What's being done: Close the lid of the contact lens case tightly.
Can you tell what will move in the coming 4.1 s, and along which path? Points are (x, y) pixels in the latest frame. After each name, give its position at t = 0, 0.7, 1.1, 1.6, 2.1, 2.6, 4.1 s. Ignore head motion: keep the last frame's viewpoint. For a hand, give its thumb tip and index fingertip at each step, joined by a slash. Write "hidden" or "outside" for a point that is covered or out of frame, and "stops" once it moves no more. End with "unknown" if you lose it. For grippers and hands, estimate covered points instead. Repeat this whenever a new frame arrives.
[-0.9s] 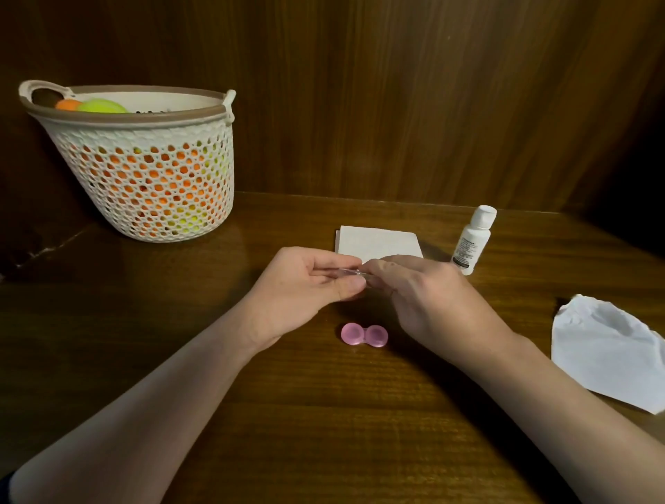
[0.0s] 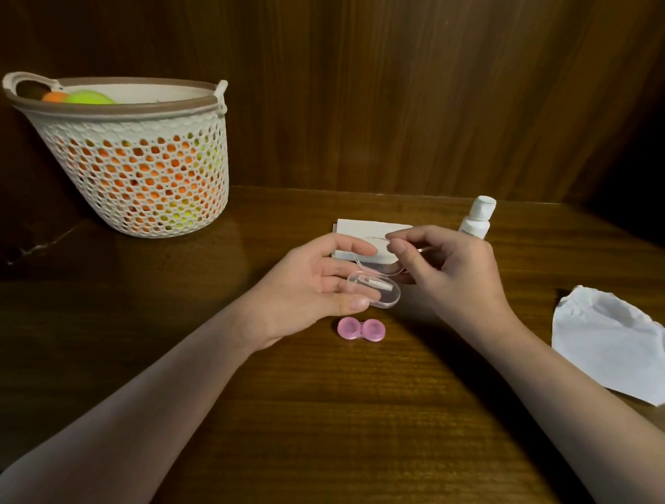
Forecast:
clear plastic hinged box: (375, 288) (340, 271) (350, 278) (360, 282) stops
pink contact lens case: (361, 329) (360, 328) (369, 275) (364, 284) (363, 280) stops
left hand: (361, 307)/(368, 252) (337, 290)/(330, 239) (345, 295)/(343, 241) (358, 300)/(352, 245) (360, 297)/(352, 243) (361, 295)/(347, 229) (355, 275)/(350, 247)
right hand: (396, 243)/(391, 234) (369, 340)/(363, 320) (382, 288)/(372, 271) (376, 289)/(365, 276) (375, 287)/(366, 273) (391, 247)/(378, 244) (364, 293)/(370, 270)

